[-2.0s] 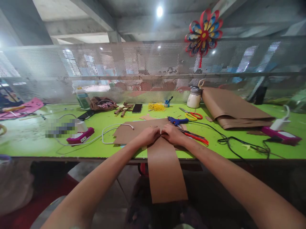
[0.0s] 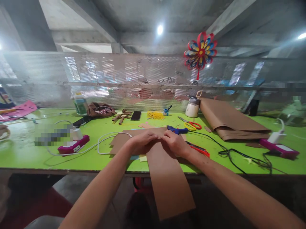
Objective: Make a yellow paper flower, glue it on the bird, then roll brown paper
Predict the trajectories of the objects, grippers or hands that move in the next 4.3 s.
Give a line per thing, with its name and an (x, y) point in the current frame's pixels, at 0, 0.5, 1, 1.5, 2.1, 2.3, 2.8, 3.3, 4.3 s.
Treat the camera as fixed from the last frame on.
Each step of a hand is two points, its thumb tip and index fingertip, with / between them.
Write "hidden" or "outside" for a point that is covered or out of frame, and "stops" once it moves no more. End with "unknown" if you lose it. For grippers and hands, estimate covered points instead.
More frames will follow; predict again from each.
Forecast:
long strip of brown kraft paper: (167, 175) (167, 175) (171, 175) (171, 176) (170, 177) (169, 177) (170, 179) (170, 169) (162, 176)
left hand: (160, 136)/(159, 142) (164, 138)/(166, 143) (166, 139)/(167, 143) (164, 140)/(165, 144) (163, 141)/(157, 147) (163, 142)/(158, 147) (163, 143)/(158, 148) (162, 140)/(160, 145) (159, 144)/(157, 145)
right hand: (165, 139)/(162, 141) (168, 137)/(166, 138) (167, 136)/(171, 143) (168, 137)/(170, 143) (167, 139)/(170, 143) (167, 139)/(170, 143) (167, 143)/(170, 145) (170, 143)/(164, 135) (161, 145)/(160, 145)

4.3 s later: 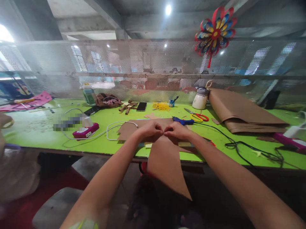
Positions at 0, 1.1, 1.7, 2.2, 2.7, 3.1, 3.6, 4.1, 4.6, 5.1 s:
long strip of brown kraft paper: (165, 163) (165, 169) (165, 167) (164, 159) (164, 159) (169, 165) (173, 165) (174, 166) (176, 170) (178, 173)
left hand: (162, 133)/(161, 135) (161, 135)/(161, 136) (157, 134)/(158, 135) (156, 134)/(159, 136) (155, 136)/(160, 138) (165, 126)/(161, 132) (170, 128)/(168, 133) (170, 127)/(168, 133) (171, 134)/(171, 136) (172, 135)/(172, 137)
right hand: (165, 134)/(164, 135) (167, 135)/(166, 136) (172, 136)/(170, 137) (174, 138)/(172, 138) (173, 138)/(173, 138) (173, 131)/(170, 132) (177, 130)/(171, 125) (174, 124)/(178, 132) (173, 127)/(177, 133) (173, 132)/(173, 134)

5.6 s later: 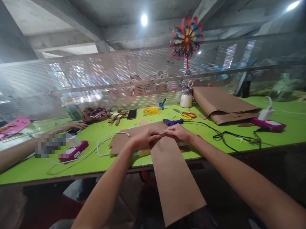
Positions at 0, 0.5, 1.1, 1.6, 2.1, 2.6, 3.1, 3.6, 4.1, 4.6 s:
long strip of brown kraft paper: (173, 174) (173, 168) (178, 173) (175, 171) (170, 166) (161, 167) (168, 171) (164, 172) stops
left hand: (162, 137)/(160, 142) (161, 134)/(161, 138) (163, 137)/(161, 143) (162, 136)/(159, 141) (157, 132)/(152, 139) (153, 133)/(152, 137) (150, 124)/(154, 128) (158, 140)/(158, 139) (157, 140)/(157, 140) (151, 140)/(154, 141)
right hand: (165, 132)/(169, 138) (167, 129)/(171, 134) (166, 135)/(164, 134) (166, 132)/(167, 134) (169, 127)/(171, 130) (163, 134)/(153, 127) (160, 134)/(159, 136) (161, 139)/(161, 140) (162, 139)/(160, 139) (167, 138)/(165, 139)

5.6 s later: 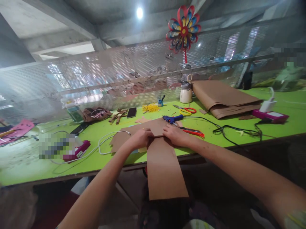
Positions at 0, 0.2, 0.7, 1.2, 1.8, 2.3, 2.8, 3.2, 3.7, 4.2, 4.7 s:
long strip of brown kraft paper: (164, 167) (167, 167) (171, 162) (170, 164) (172, 163) (171, 164) (170, 164) (170, 167) (169, 166) (166, 166) (163, 164)
left hand: (150, 139)/(154, 140) (153, 131)/(154, 134) (157, 131)/(157, 136) (158, 132)/(156, 136) (161, 132)/(162, 136) (161, 133)/(161, 138) (161, 133)/(160, 138) (161, 134)/(161, 137) (159, 133)/(154, 140) (160, 133)/(158, 138) (159, 133)/(156, 137)
right hand: (167, 136)/(167, 138) (168, 134)/(165, 135) (165, 130)/(164, 132) (166, 131)/(161, 127) (163, 128)/(167, 133) (164, 129)/(168, 133) (162, 131)/(168, 136) (162, 133)/(165, 136) (163, 132)/(167, 136) (162, 132)/(167, 136) (163, 132)/(171, 137)

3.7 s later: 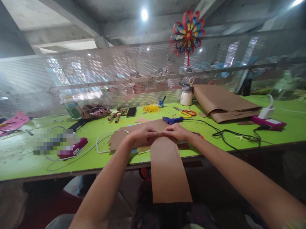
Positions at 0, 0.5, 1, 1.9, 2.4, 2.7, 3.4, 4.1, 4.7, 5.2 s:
long strip of brown kraft paper: (168, 168) (165, 168) (162, 166) (156, 167) (161, 165) (160, 167) (160, 167) (161, 166) (161, 163) (162, 154)
left hand: (159, 134)/(154, 141) (161, 134)/(158, 139) (160, 134)/(156, 138) (154, 133)/(149, 138) (154, 135)/(154, 137) (157, 136)/(159, 137) (156, 138)/(155, 138) (155, 138)/(155, 138) (152, 138)/(155, 137) (152, 138)/(152, 139)
right hand: (164, 133)/(168, 137) (163, 133)/(167, 138) (163, 133)/(171, 138) (166, 133)/(170, 138) (161, 139)/(153, 134) (160, 133)/(157, 135) (161, 138)/(160, 138) (161, 137)/(161, 138) (164, 137)/(164, 138) (167, 136)/(167, 137)

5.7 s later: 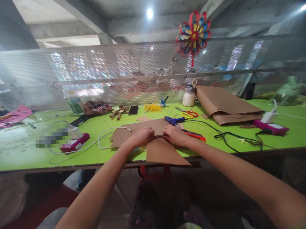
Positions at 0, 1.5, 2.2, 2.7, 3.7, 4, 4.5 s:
long strip of brown kraft paper: (163, 151) (162, 165) (166, 165) (166, 169) (166, 165) stops
left hand: (152, 137)/(152, 138) (153, 131)/(153, 133) (161, 133)/(155, 137) (163, 136)/(158, 140) (164, 132)/(161, 136) (160, 132)/(156, 137) (162, 134)/(162, 137)
right hand: (164, 137)/(166, 136) (164, 137)/(163, 137) (166, 133)/(167, 135) (166, 136)/(167, 138) (164, 129)/(167, 133) (166, 129)/(169, 132) (164, 132)/(166, 135)

